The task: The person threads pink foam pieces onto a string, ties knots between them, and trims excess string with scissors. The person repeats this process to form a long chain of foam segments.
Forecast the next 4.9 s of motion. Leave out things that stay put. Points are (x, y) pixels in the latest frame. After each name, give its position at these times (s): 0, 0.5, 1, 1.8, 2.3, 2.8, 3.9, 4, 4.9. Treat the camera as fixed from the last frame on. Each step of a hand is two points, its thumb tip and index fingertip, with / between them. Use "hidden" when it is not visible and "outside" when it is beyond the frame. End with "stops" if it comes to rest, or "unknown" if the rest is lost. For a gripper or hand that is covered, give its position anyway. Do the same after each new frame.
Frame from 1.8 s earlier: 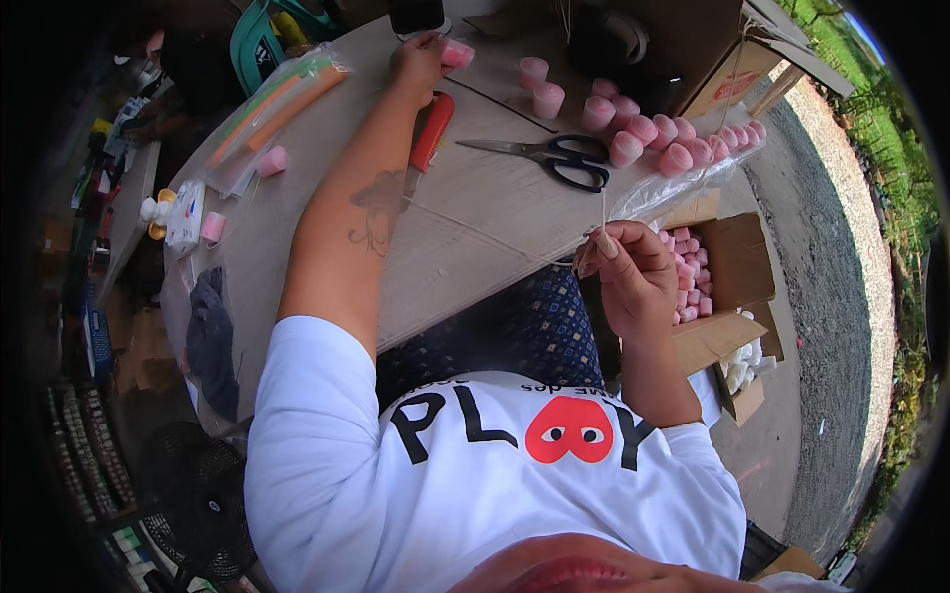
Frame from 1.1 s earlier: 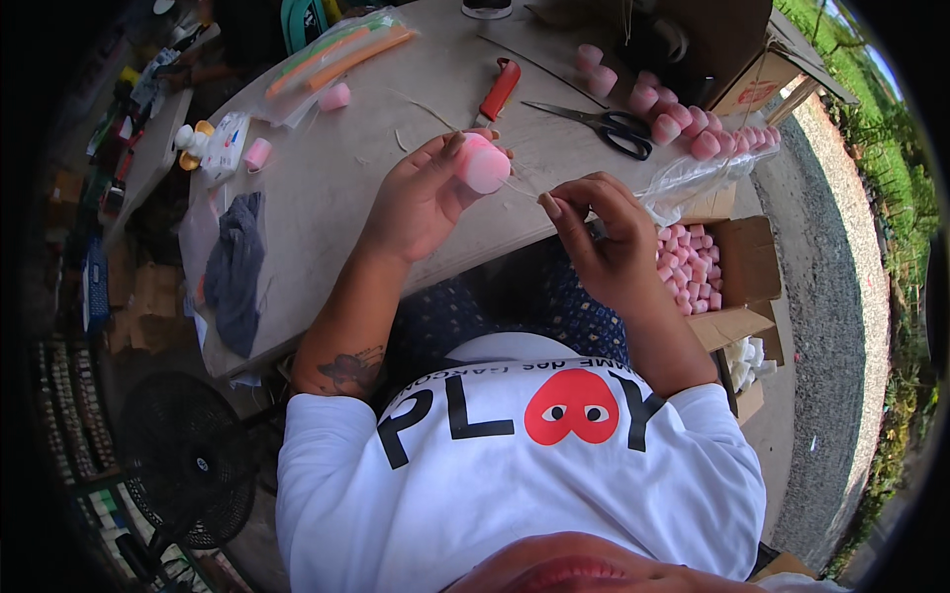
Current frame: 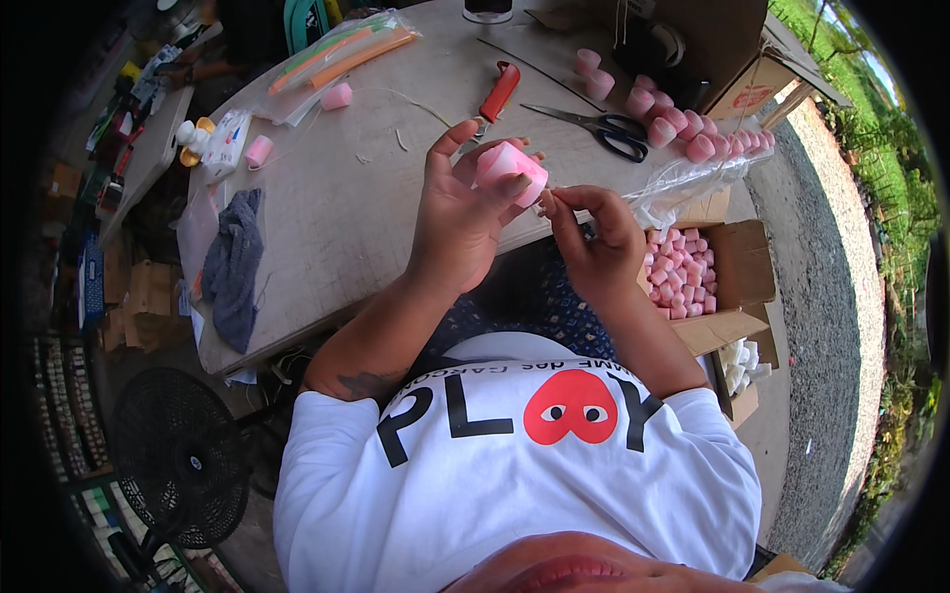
pink foam piece: (512, 173) (518, 174) (520, 178) (433, 95) (404, 71) stops
pink foam piece: (586, 64) (586, 64) (586, 64) (586, 64) (571, 45) (464, 150) (467, 172) (474, 174) (499, 174)
white string: (543, 205) (547, 202) (547, 234) (638, 200) (628, 198) (497, 177) (508, 183) (513, 185) (536, 191)
left hand: (517, 178)/(476, 126) (516, 173)/(488, 129) (551, 206)/(502, 119) (422, 71)/(459, 50) (573, 29)/(568, 36) (425, 126)/(471, 141) (458, 163)/(486, 157) (466, 165)/(483, 154) (497, 181)/(480, 147)
right hand: (549, 207)/(559, 196) (548, 205)/(561, 196) (577, 196)/(585, 164) (694, 200)/(684, 151) (653, 187)/(647, 172) (512, 199)/(522, 186) (520, 200)/(515, 185) (522, 205)/(521, 192) (545, 205)/(543, 192)

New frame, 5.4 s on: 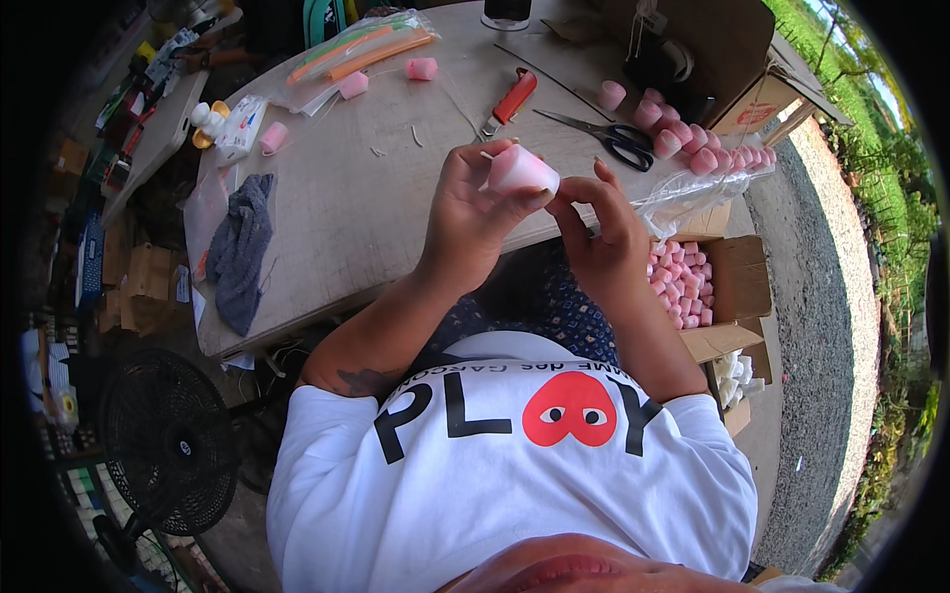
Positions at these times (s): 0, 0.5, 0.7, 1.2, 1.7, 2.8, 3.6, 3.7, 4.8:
pink foam piece: (522, 175) (538, 162) (419, 77) (397, 65) stops
pink foam piece: (612, 95) (612, 95) (612, 95) (611, 93) (541, 120) (503, 163) (556, 173) (539, 150) (429, 63)
white string: (555, 200) (603, 173) (575, 130) (655, 193) (575, 156) (537, 178) (603, 186) (588, 165) (625, 180)
left hand: (537, 195)/(507, 145) (531, 181)/(548, 131) (416, 90)/(429, 62) (609, 111)/(600, 79) (498, 95)/(537, 117) (480, 152)/(511, 147) (554, 196)/(557, 145) (539, 171)/(540, 126) (643, 98)/(627, 91)
right hand: (555, 206)/(557, 185) (683, 195)/(665, 185) (741, 204)/(724, 190) (668, 202)/(661, 168) (584, 177)/(594, 165) (545, 196)/(544, 184) (625, 201)/(624, 185) (648, 201)/(645, 191) (652, 201)/(647, 188)

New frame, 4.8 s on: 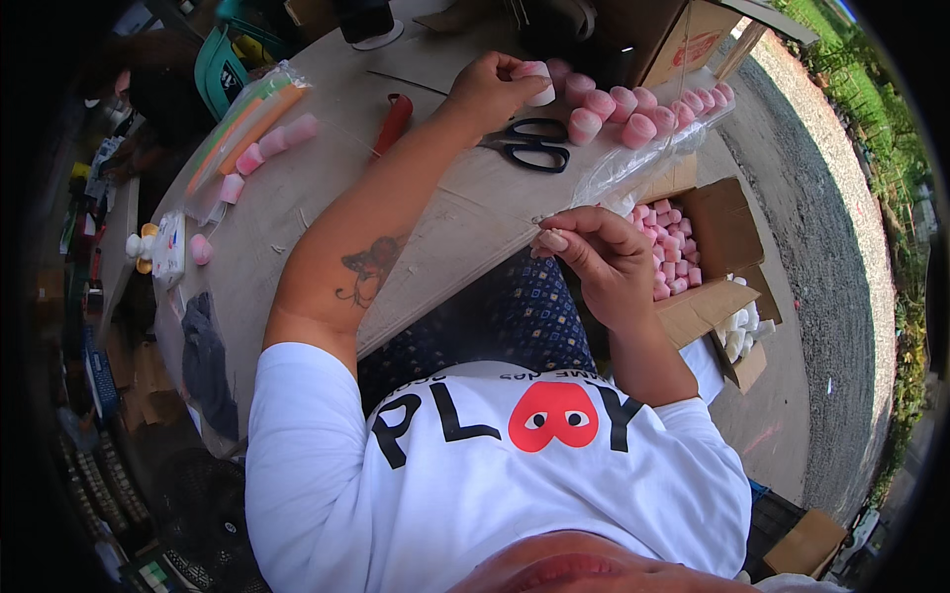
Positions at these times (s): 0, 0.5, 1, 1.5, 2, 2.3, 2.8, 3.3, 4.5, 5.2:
pink foam piece: (534, 83) (359, 245) (329, 265) (350, 271) (401, 267) (417, 241) (373, 156) (349, 108) stops
pink foam piece: (558, 71) (558, 71) (558, 71) (558, 71) (558, 71) (558, 71) (558, 71) (545, 71) (307, 279) (307, 279)
white string: (512, 221) (391, 271) (379, 277) (394, 271) (431, 285) (450, 284) (508, 262) (522, 219) (415, 252) (415, 252)
thin metal rod: (423, 87) (423, 87) (423, 87) (423, 87) (423, 87) (423, 87) (423, 87) (423, 87) (423, 87) (453, 60)
left hand: (539, 79)/(523, 74) (320, 230)/(369, 214) (298, 257)/(343, 238) (323, 267)/(364, 239) (427, 290)/(387, 246) (422, 245)/(401, 210) (389, 73)/(408, 56) (553, 82)/(543, 61) (345, 267)/(300, 233) (343, 271)/(310, 240)
right hand: (552, 238)/(545, 222) (405, 286)/(405, 270) (395, 297)/(403, 272) (415, 286)/(402, 289) (427, 305)/(410, 263) (525, 274)/(514, 260) (551, 282)/(536, 200) (547, 223)/(537, 211) (490, 93)/(500, 81) (500, 88)/(509, 86)

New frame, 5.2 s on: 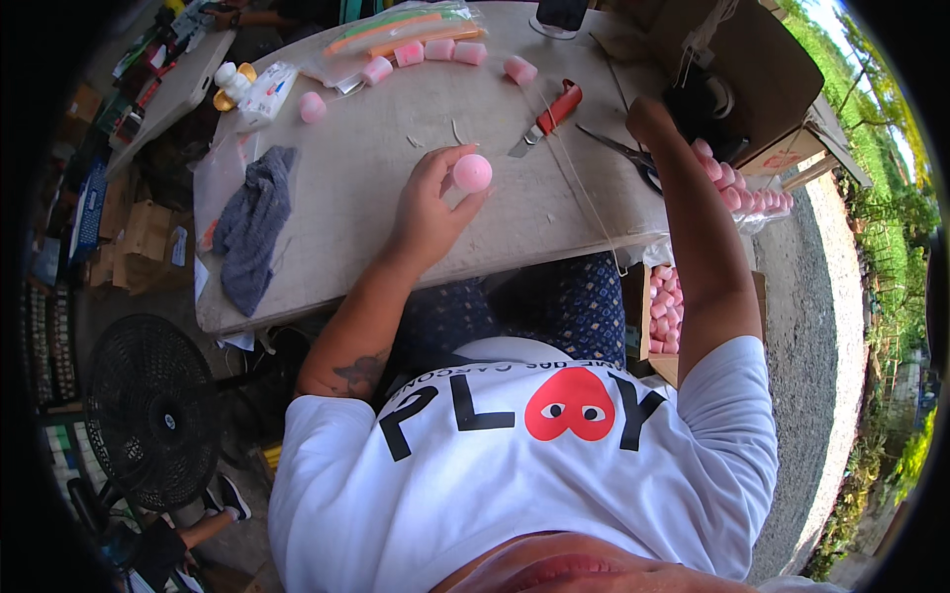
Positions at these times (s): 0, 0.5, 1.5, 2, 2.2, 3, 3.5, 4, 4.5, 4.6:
pink foam piece: (520, 70) (520, 70) (520, 70) (520, 70) (520, 70) (520, 70) (504, 79) (483, 83) stops
pink foam piece: (472, 173) (477, 177) (518, 179) (510, 185) (596, 269) (512, 190) (518, 198) (478, 165) (488, 169) (487, 169)
white string: (583, 193) (583, 193) (583, 193) (583, 193) (583, 193) (583, 193) (633, 218) (531, 187) (537, 207) (538, 208)
thin metal rod: (615, 82) (631, 94) (609, 224) (605, 226) (489, 227) (621, 117) stops
left hand: (483, 191)/(473, 147) (482, 196)/(475, 153) (507, 178)/(518, 153) (503, 187)/(515, 161) (554, 237)/(579, 219) (535, 208)/(521, 179) (536, 216)/(524, 175) (429, 135)/(488, 149) (435, 139)/(499, 154) (436, 140)/(500, 155)
right hand: (630, 122)/(635, 123) (641, 122)/(642, 122) (701, 291)/(694, 271) (698, 292)/(688, 269) (643, 288)/(631, 262) (597, 281)/(573, 282) (705, 260)/(689, 238) (549, 210)/(554, 195) (545, 229)/(556, 217) (546, 228)/(558, 216)

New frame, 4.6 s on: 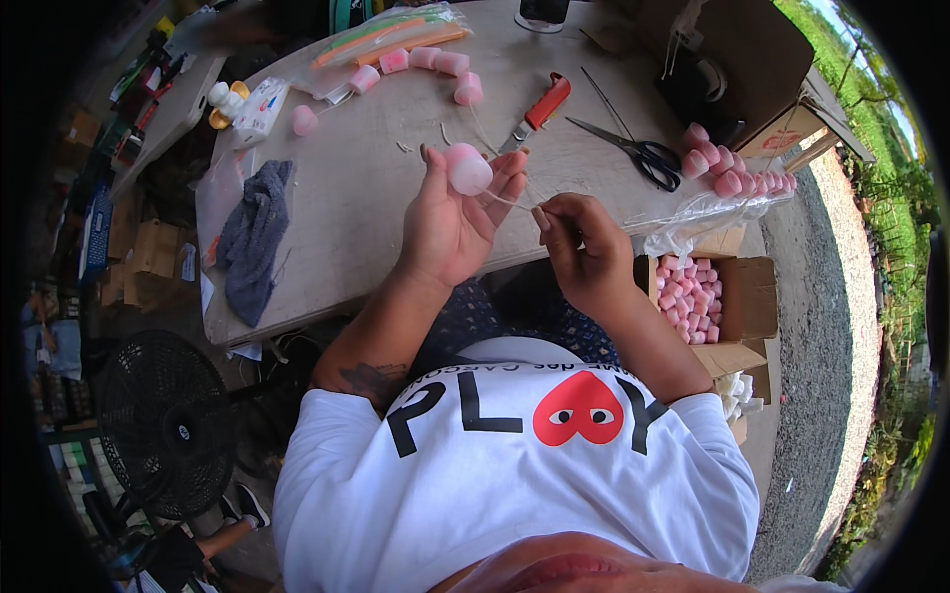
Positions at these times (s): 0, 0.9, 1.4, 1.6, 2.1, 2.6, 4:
pink foam piece: (468, 169) (507, 174) (567, 242) (565, 211) (477, 65) (469, 96) (469, 96)
pink foam piece: (696, 136) (696, 136) (696, 136) (696, 136) (696, 136) (692, 137) (527, 182)
white string: (515, 205) (538, 189) (535, 171) (550, 164) (701, 237) (691, 224) (553, 206)
left hand: (419, 145)/(484, 154) (480, 165)/(505, 144) (577, 255)/(579, 190) (559, 229)/(570, 179) (478, 110)/(512, 77) (675, 145)/(697, 126) (537, 203)/(535, 147)
right hand: (534, 224)/(546, 211) (539, 217)/(540, 201) (576, 231)/(580, 205) (636, 246)/(628, 236) (677, 270)/(673, 207) (674, 255)/(668, 243) (556, 211)/(555, 179)

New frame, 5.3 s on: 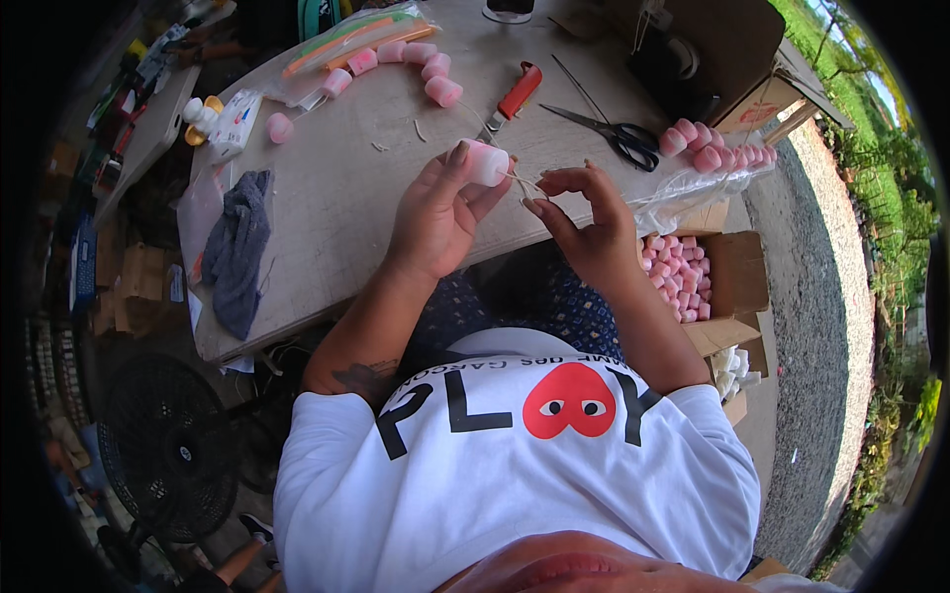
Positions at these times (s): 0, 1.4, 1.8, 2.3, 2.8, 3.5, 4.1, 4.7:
pink foam piece: (362, 61) (362, 61) (364, 85) (352, 93) stops
pink foam piece: (392, 52) (392, 52) (356, 106) (337, 115) stops
pink foam piece: (420, 53) (420, 53) (350, 131) (335, 142) stops
pink foam piece: (436, 68) (436, 68) (356, 154) stops
pink foam piece: (482, 163) (451, 123) (444, 166) (437, 140) stops
pink foam piece: (672, 142) (672, 142) (672, 142) (672, 142) (634, 112) (513, 158) (512, 154) (521, 157)
pink foam piece: (279, 129) (279, 129) (294, 115) stops
white string: (524, 184) (576, 200) (612, 222) (601, 229) (652, 208) (544, 179) (547, 179) (551, 181)
left hand: (453, 149)/(481, 144) (449, 139)/(461, 108) (433, 182)/(442, 141) (649, 155)/(643, 111) (637, 96)/(638, 112) (487, 135)/(520, 147) (481, 134)/(514, 140) (506, 142)/(524, 147)
right hand: (534, 205)/(548, 179) (704, 271)/(697, 265) (785, 281)/(772, 270) (666, 234)/(659, 213) (654, 204)/(651, 198) (548, 196)/(550, 182) (557, 200)/(570, 183) (560, 200)/(564, 190)

